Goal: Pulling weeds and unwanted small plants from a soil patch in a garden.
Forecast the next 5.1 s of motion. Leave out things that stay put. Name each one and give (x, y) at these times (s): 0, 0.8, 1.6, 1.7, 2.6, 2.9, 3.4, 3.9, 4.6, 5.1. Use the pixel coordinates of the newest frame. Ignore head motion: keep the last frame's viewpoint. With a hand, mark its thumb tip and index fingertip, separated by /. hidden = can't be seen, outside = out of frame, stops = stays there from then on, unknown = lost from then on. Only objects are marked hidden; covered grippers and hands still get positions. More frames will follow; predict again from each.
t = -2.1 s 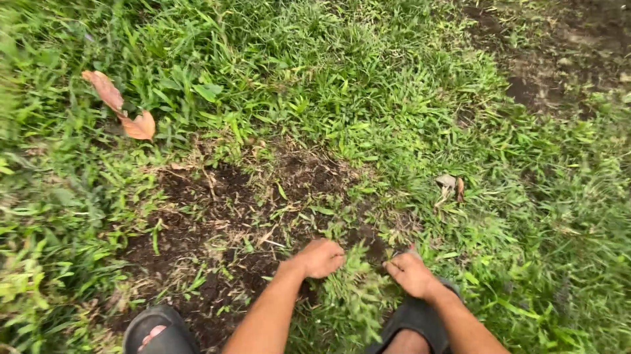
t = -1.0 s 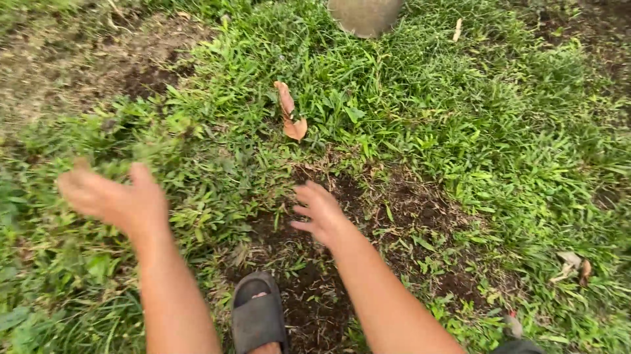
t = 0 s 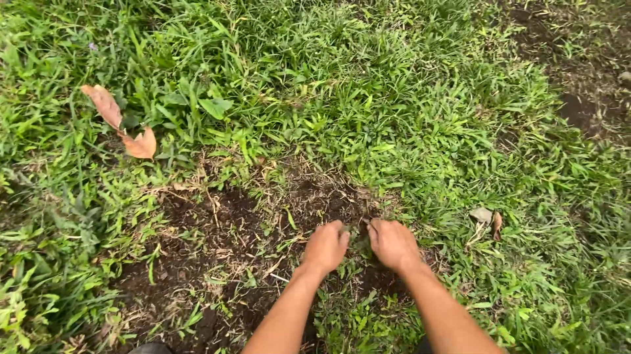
handful of grassy weeds: (358, 236) (355, 241) (350, 240) (324, 241) (361, 168) (360, 182) (367, 162) (379, 184) (385, 167) (396, 190)
left hand: (346, 234)/(340, 233) (340, 261)/(337, 267) (340, 247)/(336, 258) (317, 241)/(318, 253) (358, 183)/(345, 173) (348, 192)/(346, 197) (351, 153)/(352, 134) (357, 204)/(351, 210) (359, 164)/(348, 168) (371, 200)/(370, 202)
right hand: (374, 229)/(378, 238) (373, 253)/(377, 261) (365, 242)/(371, 261) (342, 230)/(339, 245) (369, 181)/(376, 163) (366, 197)/(372, 204) (368, 167)/(387, 146) (389, 194)/(394, 203) (389, 173)/(399, 181) (406, 202)/(416, 199)

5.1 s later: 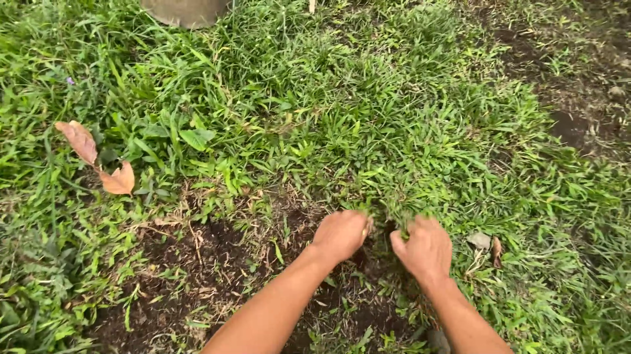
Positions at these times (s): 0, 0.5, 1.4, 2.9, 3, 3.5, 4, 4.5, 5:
handful of grassy weeds: (386, 218) (397, 218) (415, 221) (405, 237) (408, 236) (416, 269) (425, 250) (398, 249) (305, 265)
left hand: (361, 229)/(361, 231) (362, 233)/(356, 242) (387, 238)/(384, 229) (384, 236)/(381, 230) (388, 237)/(385, 231) (394, 311)/(382, 306) (369, 250)/(367, 250) (375, 276)/(373, 277) (268, 273)/(267, 284)
right hand: (398, 231)/(408, 227) (400, 238)/(407, 249) (413, 243)/(428, 250) (412, 253)/(419, 254) (402, 247)/(407, 260) (408, 276)/(415, 285) (420, 262)/(434, 281) (404, 269)/(406, 273) (321, 276)/(333, 274)

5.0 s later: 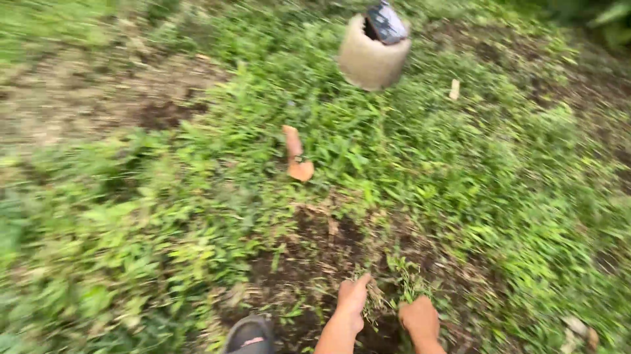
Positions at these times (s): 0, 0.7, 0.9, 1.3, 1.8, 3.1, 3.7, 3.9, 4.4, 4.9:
small tuft of weeds: hidden hidden hidden (261, 208) (232, 240) (222, 242) (153, 182) (13, 161) stops
loose handful of grass: hidden hidden hidden hidden hidden hidden hidden hidden (247, 211) (269, 250)
left hand: (369, 277)/(361, 288) (281, 257)/(296, 248) (284, 245)/(293, 239) (269, 230)/(274, 208) (243, 250)/(243, 255) (234, 256)/(233, 259) (198, 232)/(212, 225) (242, 247)/(238, 242) (263, 216)/(250, 210) (262, 237)/(258, 245)
right hand: (402, 302)/(412, 307) (365, 248)/(361, 245) (366, 246)/(361, 245) (321, 235)/(320, 232) (307, 250)/(302, 251) (285, 253)/(279, 252) (298, 253)/(294, 257) (291, 253)/(287, 254) (269, 244)/(271, 253) (272, 254)/(277, 264)

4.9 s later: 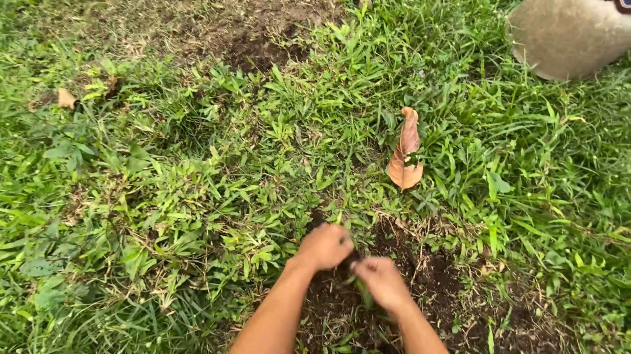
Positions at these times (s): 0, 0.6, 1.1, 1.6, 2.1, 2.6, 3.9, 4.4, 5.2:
dry brown leaf: (406, 151) (406, 151) (406, 151) (406, 151) (406, 151) (406, 151) (406, 151) (425, 134) (432, 137)
loose handful of grass: (355, 265) (375, 202) (346, 197) (351, 237) (242, 159) hidden hidden hidden hidden
small clump of grass: hidden hidden hidden hidden hidden (348, 181) (291, 186) hidden hidden
large bunch of long grass: hidden hidden hidden hidden hidden hidden hidden (466, 154) (461, 179)
left hand: (350, 244)/(341, 251) (366, 200)/(357, 196) (323, 190)/(315, 192) (361, 260)/(362, 265) (264, 190)/(279, 185) (338, 196)/(340, 196) (281, 185)/(312, 192) (420, 187)/(425, 151) (440, 181)/(436, 180)
right hand: (354, 266)/(356, 279) (381, 208)/(383, 211) (368, 199)/(373, 212) (346, 213)/(340, 222) (327, 164)/(329, 143) (356, 191)/(358, 190) (306, 173)/(315, 143) (444, 184)/(473, 141) (468, 183)/(469, 191)

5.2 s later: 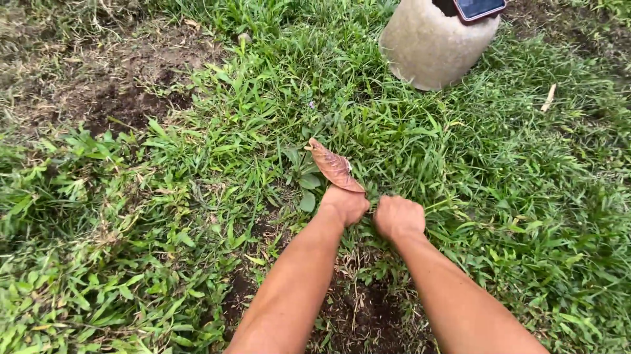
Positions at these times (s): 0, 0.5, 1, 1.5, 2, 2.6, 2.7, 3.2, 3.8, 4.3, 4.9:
large bunch of long grass: (375, 202) (350, 260) (424, 202) (423, 277) (449, 282) (446, 258) (429, 308) (494, 332) (488, 296) (513, 240) outside
left hand: (356, 206)/(354, 205) (330, 293)/(328, 296) (406, 216)/(411, 179) (378, 342)/(374, 337) (416, 296)/(410, 290) (409, 270)/(407, 274) (404, 329)/(411, 323) (493, 337)/(506, 328) (450, 320)/(447, 315) (491, 258)/(483, 250) outside
right hand: (382, 205)/(386, 211) (362, 248)/(370, 263) (429, 219)/(451, 188) (408, 314)/(421, 325) (430, 294)/(425, 302) (435, 296)/(433, 289) (412, 340)/(415, 339) (474, 334)/(462, 326) (498, 331)/(495, 343) (524, 255)/(533, 251) outside

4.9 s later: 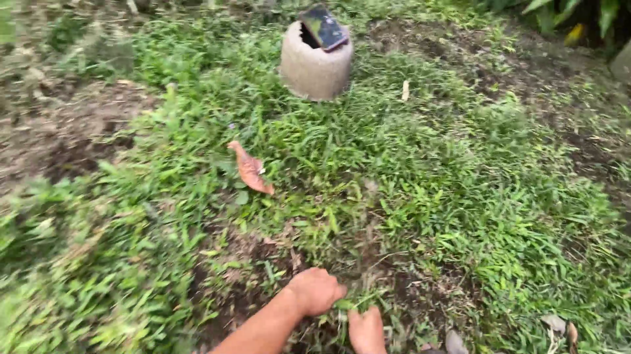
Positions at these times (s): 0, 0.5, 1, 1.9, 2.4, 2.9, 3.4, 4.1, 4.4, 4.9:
large bunch of long grass: (361, 297) (319, 294) outside hidden hidden hidden hidden hidden hidden hidden
small bunch of weeds with roots: hidden hidden hidden (296, 214) (317, 235) (303, 229) (300, 250) (272, 214) (303, 278) (337, 228)
left hand: (331, 302)/(325, 302) (310, 312)/(306, 312) outside (290, 239)/(292, 210) (303, 250)/(301, 257) (293, 220)/(272, 221) (283, 261)/(283, 270) (265, 226)/(265, 230) (290, 280)/(284, 286) (322, 229)/(322, 234)
right hand: (352, 305)/(361, 304) (325, 294)/(342, 293) outside (301, 230)/(299, 206) (325, 232)/(337, 249) (301, 230)/(308, 220) (309, 258)/(315, 262) (281, 215)/(277, 212) (305, 284)/(306, 270) (341, 222)/(354, 220)

